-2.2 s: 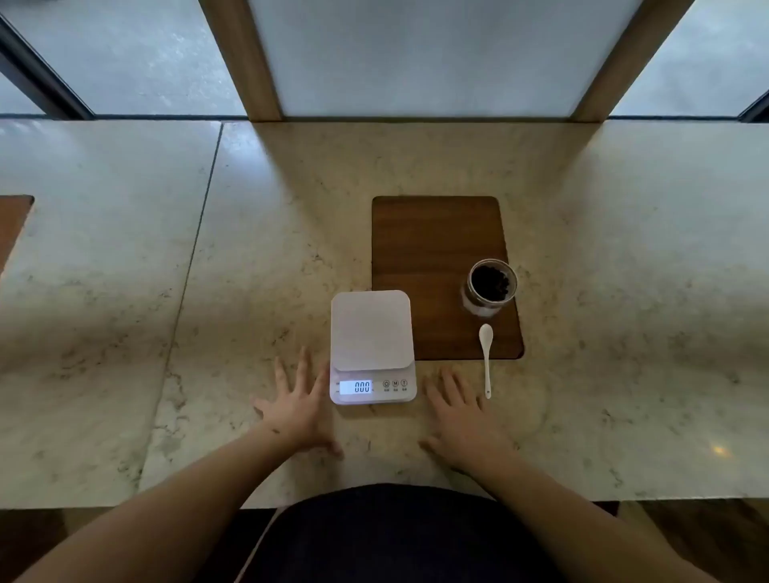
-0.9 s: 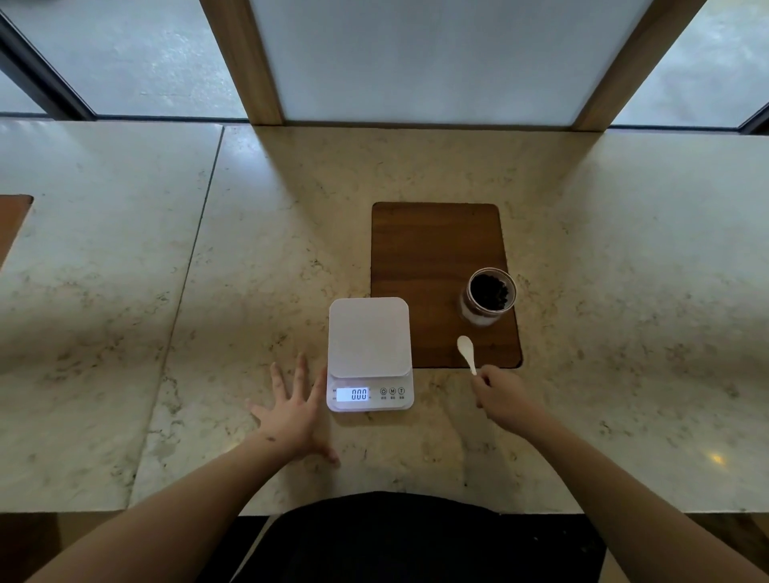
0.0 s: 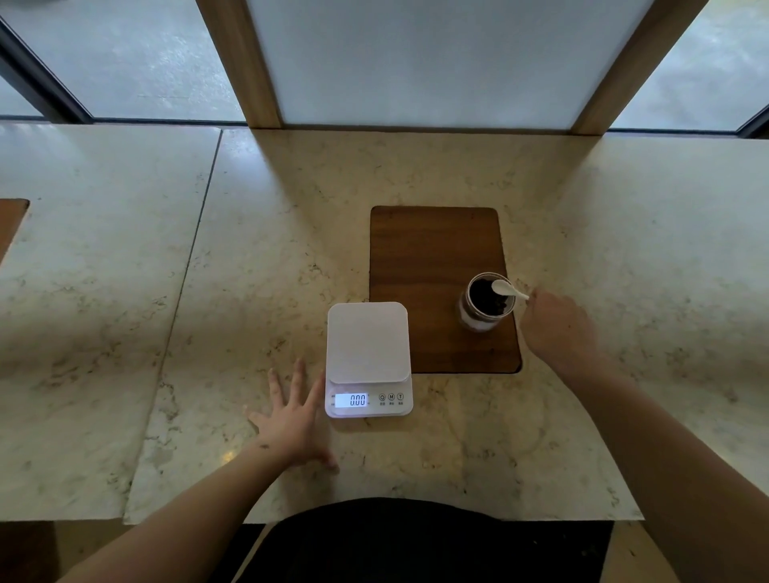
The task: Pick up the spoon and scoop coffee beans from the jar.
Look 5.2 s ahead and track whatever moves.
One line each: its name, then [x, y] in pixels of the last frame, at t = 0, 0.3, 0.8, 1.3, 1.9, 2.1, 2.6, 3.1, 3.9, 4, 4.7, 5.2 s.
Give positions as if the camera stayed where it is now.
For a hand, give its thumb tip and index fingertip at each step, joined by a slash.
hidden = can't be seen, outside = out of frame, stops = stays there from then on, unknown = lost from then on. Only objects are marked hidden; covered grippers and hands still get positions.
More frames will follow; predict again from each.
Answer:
small white spoon: [514, 292] [518, 295] [517, 297] [515, 291] [511, 295] [509, 297] [507, 303] [507, 306] [503, 309] stops
left hand: [347, 466]/[323, 364] [343, 459]/[321, 368] [335, 425]/[310, 365] [343, 456]/[309, 355] stops
right hand: [542, 304]/[538, 316] [544, 305]/[542, 315] [543, 296]/[541, 311] [535, 298]/[534, 307] [533, 300]/[534, 306] [527, 298]/[528, 306] [530, 303]/[523, 320] [528, 305]/[522, 325] [519, 311]/[515, 329] [516, 312]/[509, 329] stops

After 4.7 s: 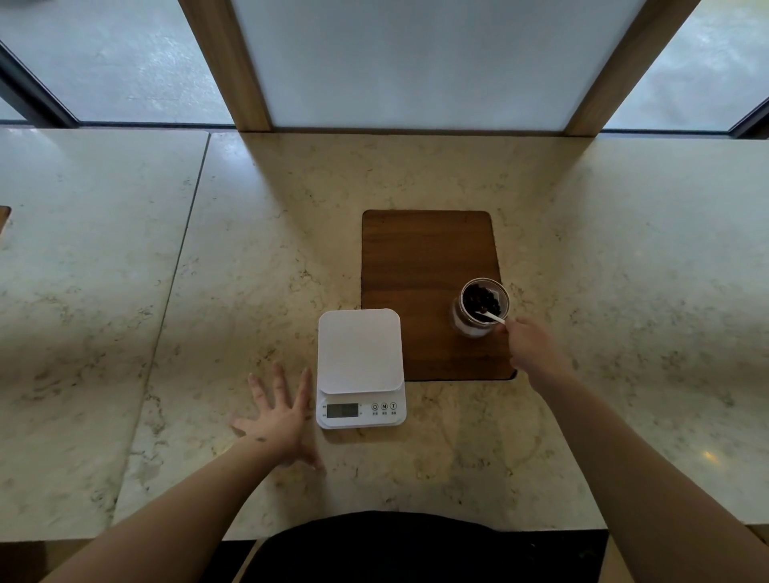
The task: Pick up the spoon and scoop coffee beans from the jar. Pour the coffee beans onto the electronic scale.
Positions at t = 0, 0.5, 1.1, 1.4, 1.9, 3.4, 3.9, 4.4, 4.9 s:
small white spoon: [494, 317] [495, 318] [499, 316] [502, 315] [499, 308] [393, 349] [389, 343] [391, 336] [415, 319]
spoonful of coffee beans: hidden [481, 306] [482, 303] [483, 301] [481, 294] [375, 341] [371, 338] [363, 339] [363, 339]
right hand: [511, 318]/[502, 335] [511, 322]/[502, 338] [519, 324]/[502, 336] [523, 323]/[507, 337] [521, 319]/[506, 333] [415, 346]/[406, 366] [412, 345]/[407, 361] [410, 352]/[415, 359] [430, 338]/[431, 354]

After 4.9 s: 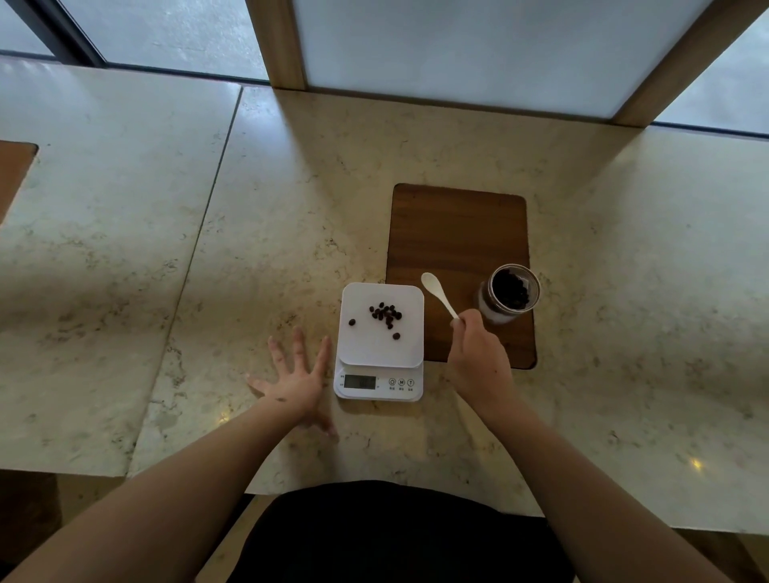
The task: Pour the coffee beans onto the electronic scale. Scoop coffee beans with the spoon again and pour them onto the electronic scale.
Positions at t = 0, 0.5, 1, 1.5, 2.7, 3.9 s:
small white spoon: [443, 299] [458, 314] [491, 294] [536, 287] [523, 301] [520, 301]
right hand: [458, 319]/[456, 336] [474, 337]/[468, 350] [504, 320]/[494, 332] [565, 295]/[563, 310] [544, 312]/[531, 326] [543, 312]/[530, 325]

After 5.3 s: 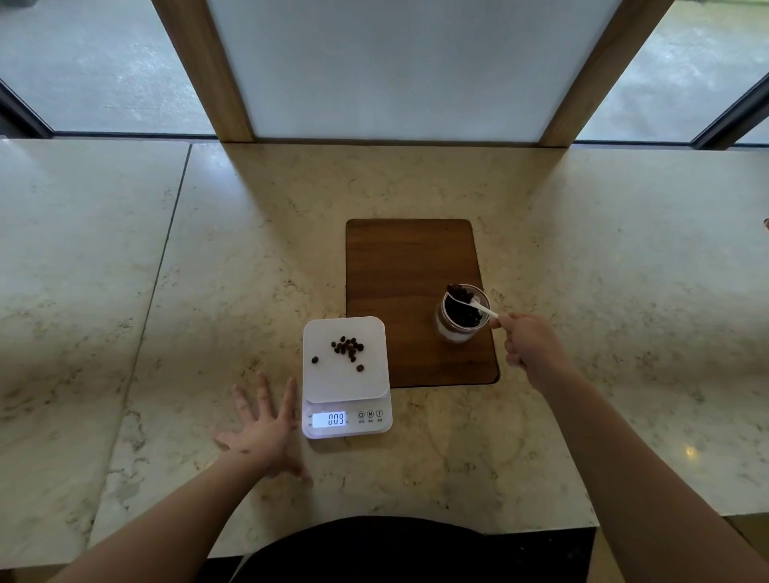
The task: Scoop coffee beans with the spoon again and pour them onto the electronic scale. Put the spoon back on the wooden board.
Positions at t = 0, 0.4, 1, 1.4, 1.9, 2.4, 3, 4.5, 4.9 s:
small white spoon: [479, 307] [441, 311] [389, 352] [386, 355] [383, 354] [371, 350] [394, 354] [467, 367] [464, 365]
spoonful of coffee beans: [459, 293] [423, 300] [373, 345] [370, 349] [367, 350] [359, 359] stops
right hand: [503, 317]/[489, 330] [470, 325]/[455, 336] [417, 355]/[404, 374] [413, 357]/[400, 373] [408, 358]/[396, 369] [397, 362]/[391, 370] [421, 379]/[407, 388] [476, 389]/[480, 394] [469, 389]/[475, 397]

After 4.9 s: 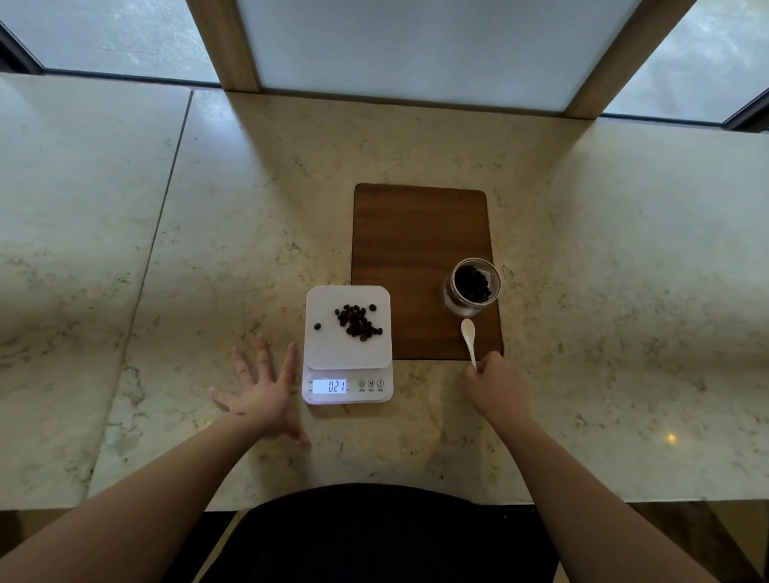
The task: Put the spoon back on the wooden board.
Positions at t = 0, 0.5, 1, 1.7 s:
left hand: [317, 444]/[287, 343] [317, 444]/[288, 343] [316, 440]/[287, 340] [328, 386]/[288, 330]
right hand: [472, 365]/[478, 374] [466, 367]/[473, 376] [463, 368]/[471, 377] [413, 381]/[414, 360]

